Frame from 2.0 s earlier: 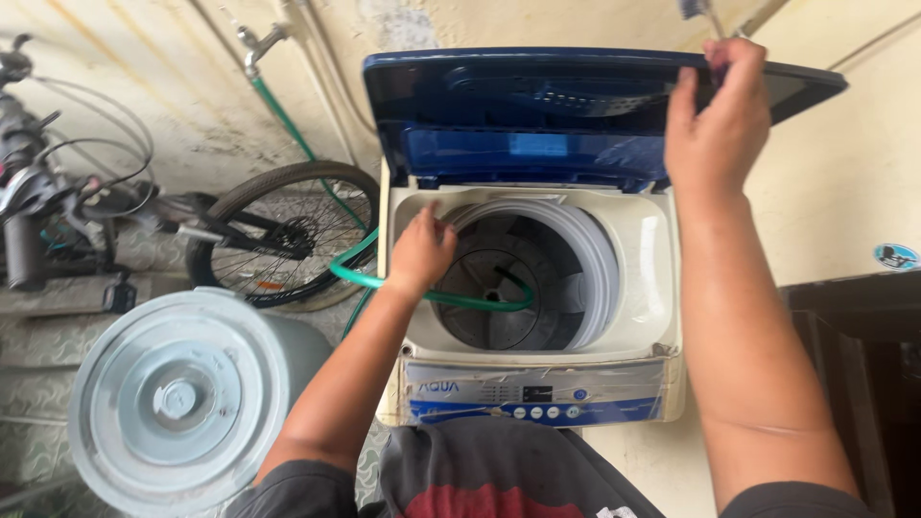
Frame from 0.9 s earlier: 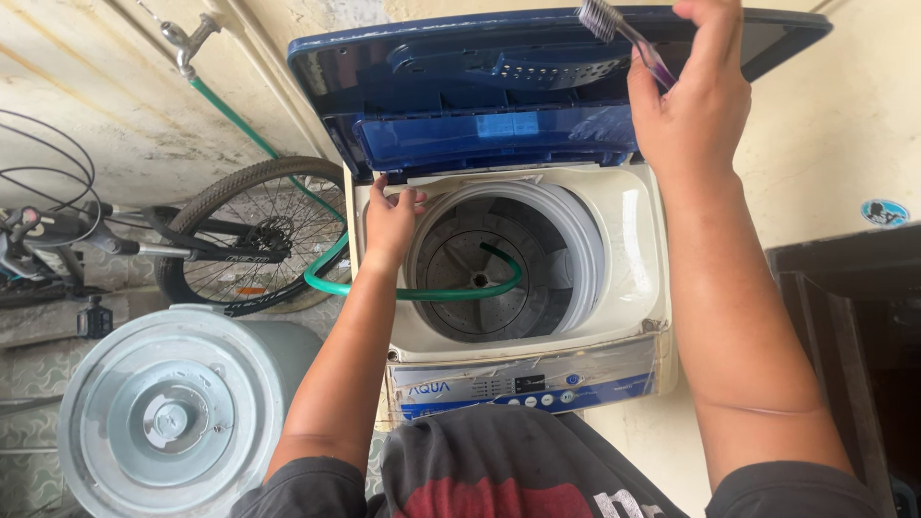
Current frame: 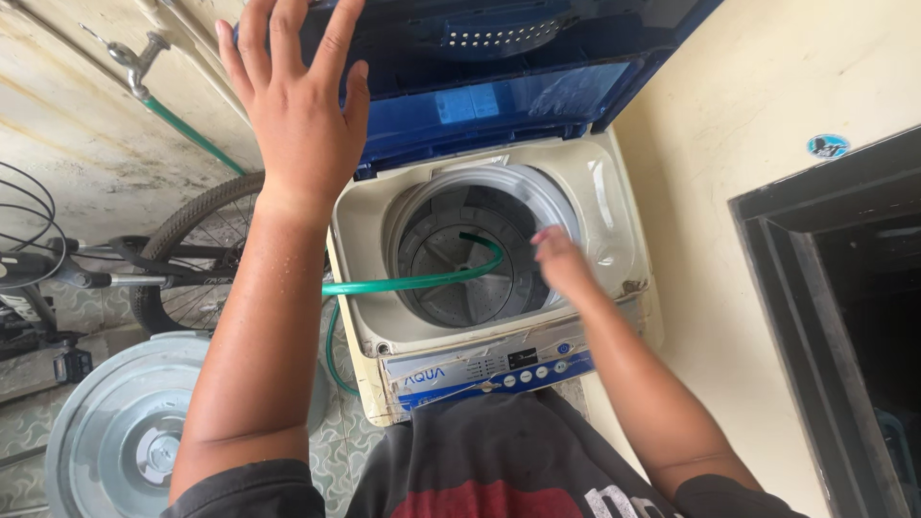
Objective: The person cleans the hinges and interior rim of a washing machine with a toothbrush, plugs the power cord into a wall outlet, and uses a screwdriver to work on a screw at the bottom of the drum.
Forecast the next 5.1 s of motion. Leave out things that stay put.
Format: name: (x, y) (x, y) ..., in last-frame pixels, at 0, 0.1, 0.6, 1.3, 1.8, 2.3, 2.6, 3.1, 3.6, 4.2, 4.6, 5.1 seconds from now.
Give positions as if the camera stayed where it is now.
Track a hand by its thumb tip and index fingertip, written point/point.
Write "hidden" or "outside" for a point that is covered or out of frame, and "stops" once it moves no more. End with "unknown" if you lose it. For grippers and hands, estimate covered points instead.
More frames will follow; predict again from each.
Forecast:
purple toothbrush: (505, 218) (501, 229) (515, 192) (492, 199) (490, 202) (470, 204) (485, 203) (525, 221) (484, 227) (424, 277) hidden hidden
blue washing machine lid: (482, 72) (479, 69) (490, 80) (494, 90) (485, 89) (488, 95) (485, 94) (473, 89) (472, 98) (488, 99) stops
left hand: (361, 70)/outside (367, 72)/outside (427, 143)/(420, 79) (423, 157)/(422, 93) (425, 172)/(414, 94) (437, 169)/(428, 103) (439, 177)/(423, 104) (432, 177)/(417, 99) (418, 170)/(419, 105) (413, 183)/(415, 110) (422, 183)/(413, 125) (398, 181)/(419, 120)
right hand: (547, 231)/(536, 235) (514, 252)/(512, 243) (516, 200)/(518, 201) (494, 199)/(488, 228) (491, 201)/(487, 238) (473, 208)/(479, 239) (490, 208)/(497, 232) (527, 224)/(537, 240) (488, 227)/(493, 243) (428, 278)/(446, 283) (427, 271)/(443, 272) (436, 265)/(454, 272)

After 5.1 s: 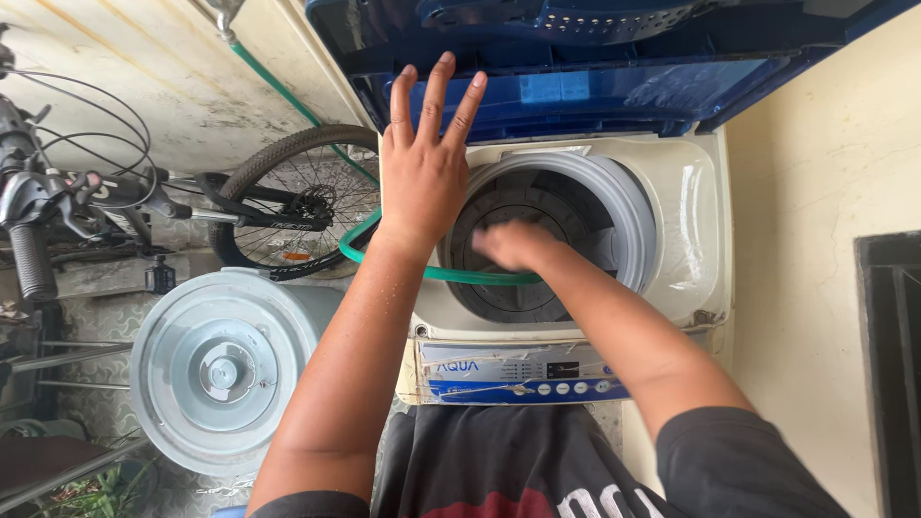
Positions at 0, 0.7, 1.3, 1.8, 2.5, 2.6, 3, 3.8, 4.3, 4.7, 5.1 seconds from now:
purple toothbrush: hidden (660, 265) (657, 264) (573, 268) (368, 362) (331, 378) (328, 412) (369, 481) outside outside outside
green water hose: (443, 273) (443, 273) (473, 279) (354, 378) (291, 373) (310, 357) (327, 323) (373, 337) (371, 379) stops
blue washing machine lid: (554, 60) (552, 81) (552, 81) (552, 81) (552, 81) (552, 81) (552, 81) (552, 81) (552, 81) (552, 81) hidden
left hand: (446, 141)/(480, 73) (511, 195)/(517, 155) (449, 301)/(440, 294) (308, 465)/(304, 477) (266, 463)/(279, 472) (278, 437)/(279, 434) (301, 366)/(303, 370) (337, 348)/(339, 345) (343, 427)/(349, 418) (403, 494)/(419, 484) outside
right hand: (472, 237)/(489, 247) (677, 288)/(686, 292) (647, 292)/(651, 295) (588, 276)/(587, 279) (447, 350)/(459, 356) (421, 371)/(432, 376) (399, 428)/(403, 428) (454, 489)/(453, 490) outside/(496, 514) outside outside

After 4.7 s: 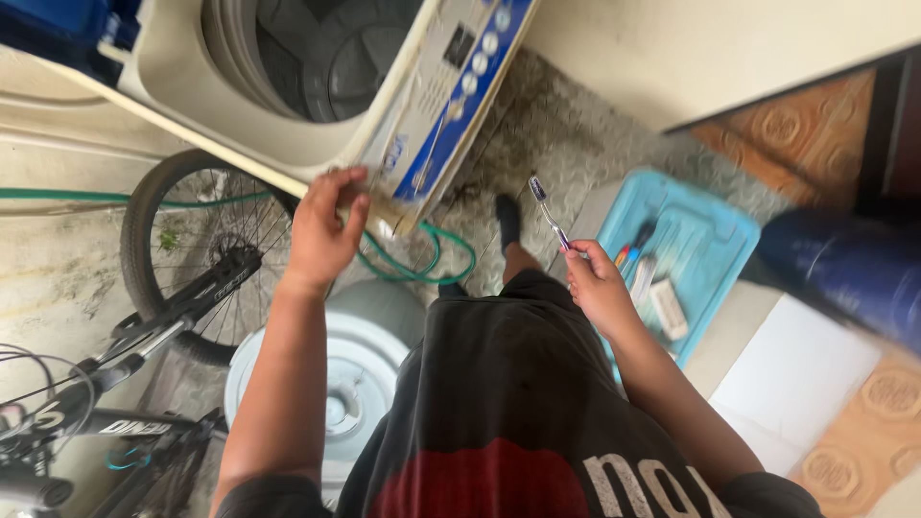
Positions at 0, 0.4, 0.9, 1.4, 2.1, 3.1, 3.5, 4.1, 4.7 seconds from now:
purple toothbrush: (553, 222) (625, 292) (754, 287) (782, 222) (784, 264) stops
blue and black screwdriver: (630, 256) (630, 256) (630, 256) (630, 256) (656, 260) (779, 294) (757, 318) (745, 301) (780, 270)
left hand: (360, 196)/(355, 173) (417, 204)/(424, 183) (521, 334)/(520, 324) (584, 337)/(581, 330) (591, 364)/(585, 364) (554, 341)/(551, 335) (567, 329)/(564, 329) (550, 249)/(550, 251) (563, 199)/(554, 182)
right hand: (569, 255)/(561, 255) (575, 308)/(569, 303) (622, 354)/(621, 355) (672, 317)/(672, 323) (650, 256)/(663, 253) (783, 306)/(788, 290) (792, 322)/(797, 303) (788, 315)/(782, 313) (804, 307)/(801, 291)

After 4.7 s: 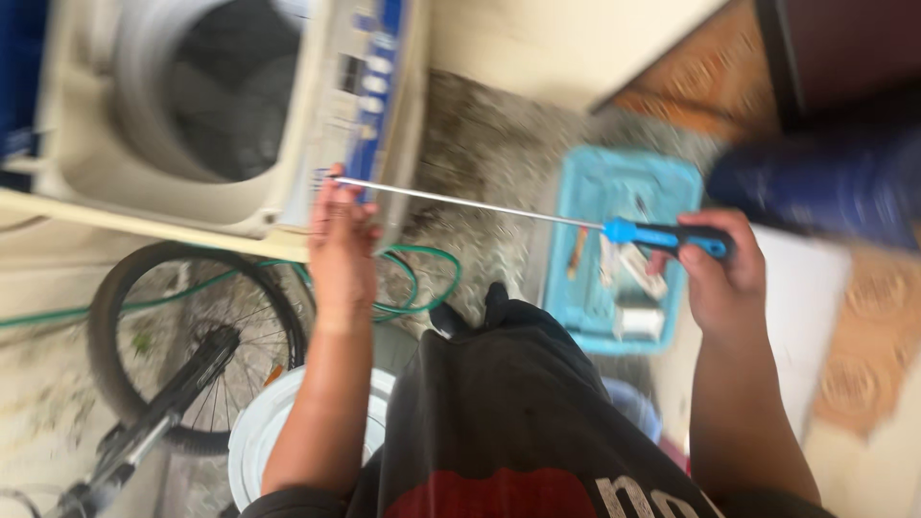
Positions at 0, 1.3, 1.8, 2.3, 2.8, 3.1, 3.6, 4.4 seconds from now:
blue and black screwdriver: (604, 227) (256, 88) (277, 93) (287, 102) (284, 101) (288, 101) (294, 114) (302, 104)
left hand: (340, 193)/(336, 170) (194, 185)/(196, 172) (211, 182)/(212, 167) (213, 178)/(215, 165) (213, 179)/(217, 166) (214, 179)/(217, 165) (217, 178)/(221, 166) (222, 178)/(225, 167)
right hand: (683, 250)/(684, 225) (186, 98)/(167, 66) (229, 103)/(214, 83) (243, 110)/(225, 92) (239, 110)/(224, 91) (241, 110)/(226, 90) (258, 111)/(238, 104) (263, 105)/(248, 85)

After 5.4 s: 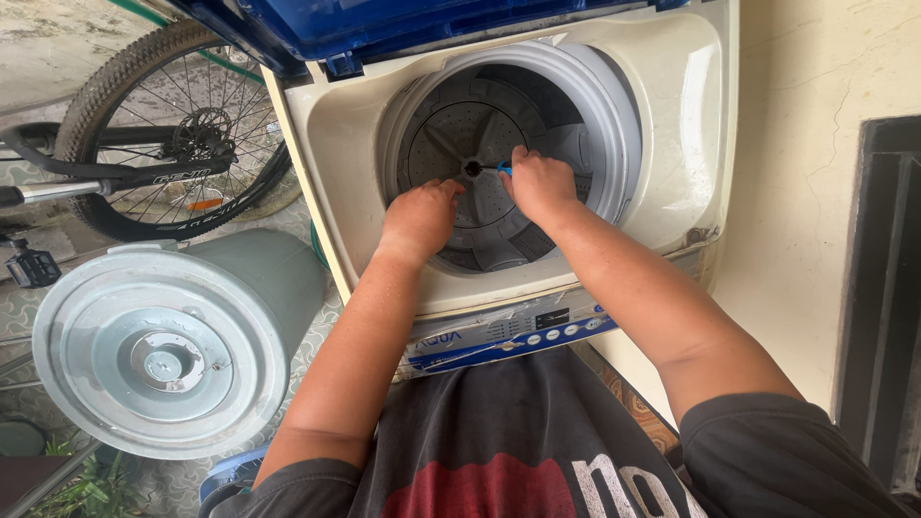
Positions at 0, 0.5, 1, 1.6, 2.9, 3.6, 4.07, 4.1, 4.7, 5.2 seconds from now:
blue and black screwdriver: (502, 168) (503, 168) (503, 168) (504, 169) (495, 175) (495, 179) (532, 176) (538, 179) (594, 185) (597, 193)
left hand: (451, 203)/(457, 192) (450, 202)/(457, 191) (450, 202)/(457, 192) (450, 202)/(456, 193) (449, 203)/(454, 192) (443, 204)/(448, 194) (417, 200)/(417, 199) (413, 201)/(413, 201) (370, 194)/(384, 172) (365, 182)/(372, 170)
right hand: (504, 175)/(523, 161) (504, 174)/(524, 162) (503, 176)/(523, 162) (505, 175)/(525, 163) (499, 188)/(516, 177) (501, 194)/(511, 174) (538, 195)/(555, 177) (545, 199)/(563, 185) (588, 223)/(615, 208) (593, 228)/(618, 215)

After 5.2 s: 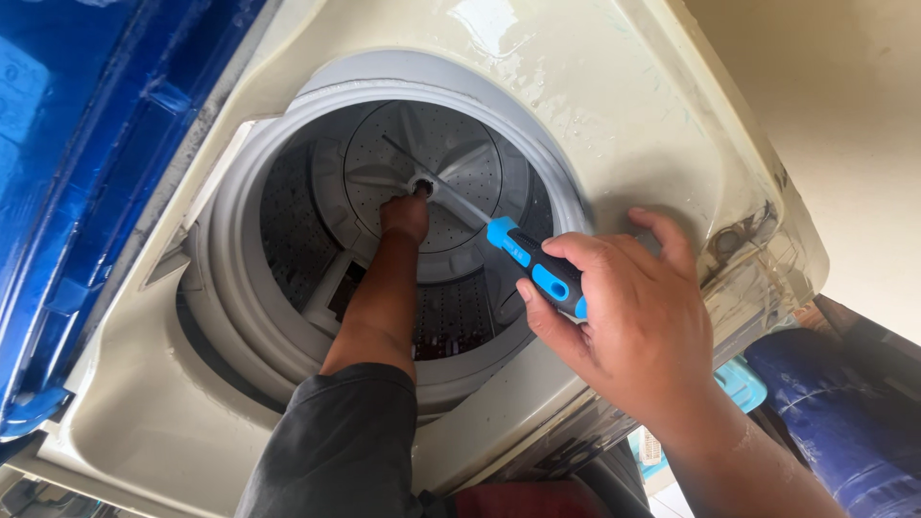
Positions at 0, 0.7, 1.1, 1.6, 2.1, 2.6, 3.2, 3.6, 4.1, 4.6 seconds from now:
blue and black screwdriver: (499, 230) (463, 217) (388, 188) (406, 172) stops
left hand: (413, 211)/(417, 189) (434, 193)/(442, 158) (437, 174)/(444, 142) (433, 167)/(440, 149) (431, 168)/(437, 149) (427, 167)/(435, 147) stops
right hand: (523, 287)/(551, 248) (484, 239)/(500, 201) (399, 202)/(399, 173) (418, 185)/(415, 156) (420, 183)/(424, 154) (415, 183)/(417, 153) (420, 180)/(419, 151) (421, 184)/(417, 156) (418, 184)/(414, 159) (426, 185)/(412, 159)

